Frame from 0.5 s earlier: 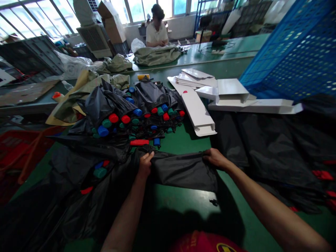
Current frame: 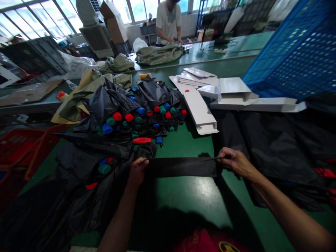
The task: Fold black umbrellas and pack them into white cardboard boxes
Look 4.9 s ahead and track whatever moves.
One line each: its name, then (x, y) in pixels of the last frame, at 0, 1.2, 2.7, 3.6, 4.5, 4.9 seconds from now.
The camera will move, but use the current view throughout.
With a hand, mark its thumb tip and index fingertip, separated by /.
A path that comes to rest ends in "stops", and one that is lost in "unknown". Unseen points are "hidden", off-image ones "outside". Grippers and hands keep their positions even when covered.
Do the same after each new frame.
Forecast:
left hand: (149, 161)/(148, 164) (186, 174)/(182, 159) (167, 167)/(159, 157) (158, 159)/(150, 156) (168, 164)/(159, 154) (172, 165)/(169, 153)
right hand: (218, 159)/(222, 161) (213, 171)/(216, 163) (209, 170)/(215, 175) (210, 157)/(212, 161) (209, 169)/(212, 173) (204, 154)/(209, 154)

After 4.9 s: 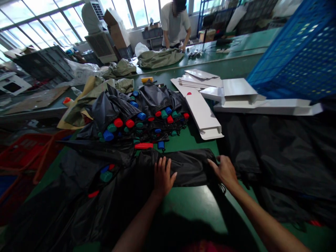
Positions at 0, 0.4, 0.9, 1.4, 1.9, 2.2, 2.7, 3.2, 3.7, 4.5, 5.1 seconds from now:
black drawstring umbrella pouch: (185, 168) (188, 167) (187, 165) (186, 167) (184, 172) (188, 176) (194, 185) (223, 206) (237, 225) (250, 232) (273, 249)
white cardboard box: (203, 114) (203, 114) (203, 114) (203, 114) (203, 114) (203, 114) (203, 114) (203, 114) (203, 114) (198, 129) (192, 177)
left hand: (174, 172)/(171, 160) (188, 181)/(185, 164) (183, 181)/(181, 154) (183, 179)/(178, 158) (170, 176)/(168, 160) (170, 172)/(169, 163) (174, 171)/(172, 162) (200, 177)/(196, 162) (204, 160)/(193, 146) (189, 151)/(192, 136) (187, 215)/(185, 192)
right hand: (208, 160)/(214, 160) (210, 151)/(212, 150) (194, 176)/(185, 153) (193, 180)/(191, 159) (195, 184)/(192, 163) (200, 189)/(196, 167) (207, 201)/(204, 176) (233, 224)/(234, 195) (246, 244)/(258, 229) outside/(268, 231) outside/(278, 233)

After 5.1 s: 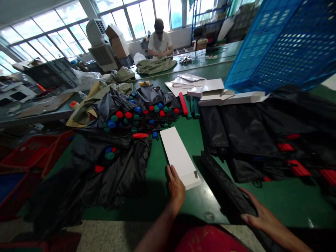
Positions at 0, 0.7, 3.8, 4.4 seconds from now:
black drawstring umbrella pouch: (234, 197) (242, 195) hidden (176, 108)
white cardboard box: (178, 155) (187, 143) (172, 122) (176, 122)
left hand: (174, 183)/(172, 166) (195, 171)/(188, 156) (157, 134)/(157, 135) (168, 109)/(162, 102)
right hand: (243, 212)/(240, 188) (256, 217)/(249, 185) (165, 123)/(165, 111) (197, 103)/(189, 106)

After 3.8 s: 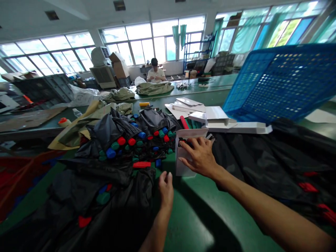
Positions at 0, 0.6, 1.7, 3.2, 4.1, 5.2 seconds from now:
white cardboard box: (187, 155) (194, 155) (193, 150) (193, 158) (197, 159) (195, 157)
left hand: (168, 168)/(165, 167) (186, 143)/(178, 134) (202, 137)/(196, 139) (183, 115)/(183, 123) (191, 134)/(185, 131) (181, 136)/(180, 138)
right hand: (181, 158)/(180, 143) (218, 139)/(206, 139) (168, 146)/(182, 156) (201, 139)/(197, 137) stops

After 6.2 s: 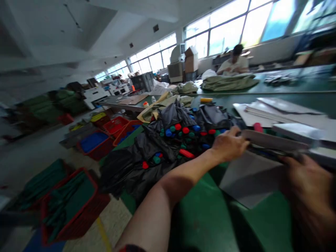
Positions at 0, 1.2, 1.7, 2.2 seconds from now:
white cardboard box: (255, 174) (254, 168) (271, 174) (273, 176)
left hand: (252, 144)/(252, 143) (241, 141)/(244, 140) unknown
right hand: (281, 151)/(280, 150) (279, 154)/(276, 147) (287, 154)/(280, 150) (293, 158)/(284, 154)

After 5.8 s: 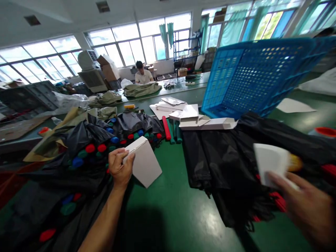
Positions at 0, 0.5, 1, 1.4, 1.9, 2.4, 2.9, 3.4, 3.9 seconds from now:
white cardboard box: (143, 161) (119, 160) (120, 157) (118, 158) (119, 157) (119, 156) (117, 156) (120, 154) (119, 148)
white and yellow sticker roll: (277, 164) (167, 154) (168, 155) (167, 155) (165, 154) (163, 153) (163, 153) hidden hidden
left hand: (133, 153)/(130, 152) (116, 156)/(112, 155) (118, 153)/(113, 151) (117, 155)/(113, 153) (118, 154)/(114, 152) (117, 154)/(113, 152) (117, 153)/(114, 154) (120, 152)/(119, 150) (121, 151)/(120, 149)
right hand: (242, 168)/(243, 167) (169, 159)/(176, 157) (175, 155)/(176, 158) unknown

